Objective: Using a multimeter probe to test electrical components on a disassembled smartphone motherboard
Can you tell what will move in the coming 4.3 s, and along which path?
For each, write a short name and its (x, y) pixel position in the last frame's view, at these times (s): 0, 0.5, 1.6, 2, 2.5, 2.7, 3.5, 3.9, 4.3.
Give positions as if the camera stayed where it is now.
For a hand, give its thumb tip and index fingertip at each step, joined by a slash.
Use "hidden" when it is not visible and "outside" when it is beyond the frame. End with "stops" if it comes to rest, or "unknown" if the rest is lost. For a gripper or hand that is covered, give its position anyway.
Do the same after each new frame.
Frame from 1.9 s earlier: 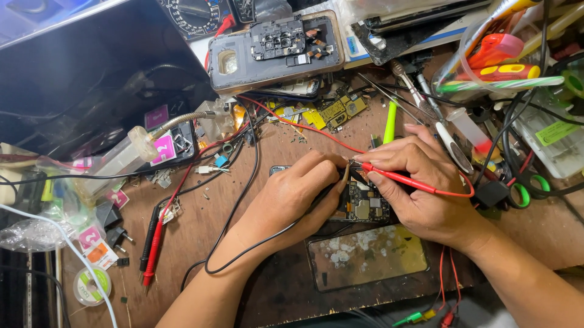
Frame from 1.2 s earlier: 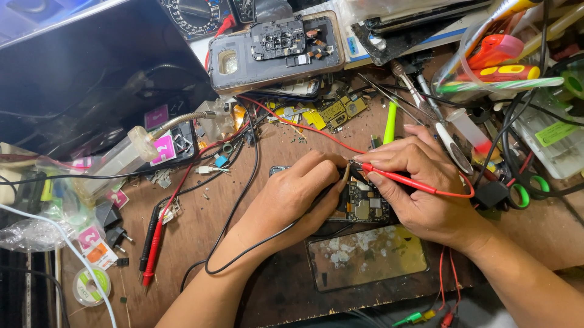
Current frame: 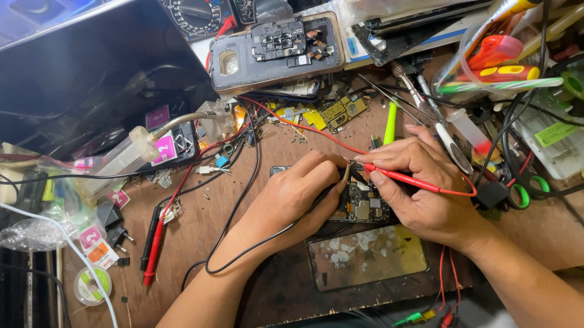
red multimeter probe: (404, 179) (423, 163) (392, 124) stops
left hand: (342, 186)/(337, 185) (340, 186)/(336, 188) (350, 190)/(342, 188) (352, 190)/(350, 182) (352, 190)/(345, 188) (351, 189)/(348, 184) (350, 189)/(346, 187) (349, 190)/(342, 189) (348, 190)/(342, 189)
right hand: (372, 174)/(372, 166) (388, 162)/(387, 149) (546, 97)/(548, 87) (519, 98)/(512, 69) (504, 102)/(503, 82) (499, 106)/(506, 80) outside (583, 62)/outside (577, 64)/outside

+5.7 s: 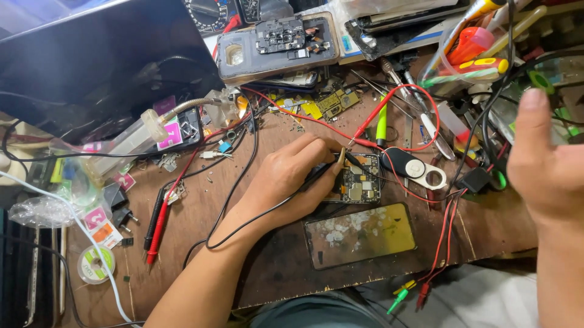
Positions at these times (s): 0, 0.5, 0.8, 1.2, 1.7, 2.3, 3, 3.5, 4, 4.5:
red multimeter probe: (373, 114) (371, 116) (383, 106) (416, 109) (422, 119) (401, 149) (396, 148) stops

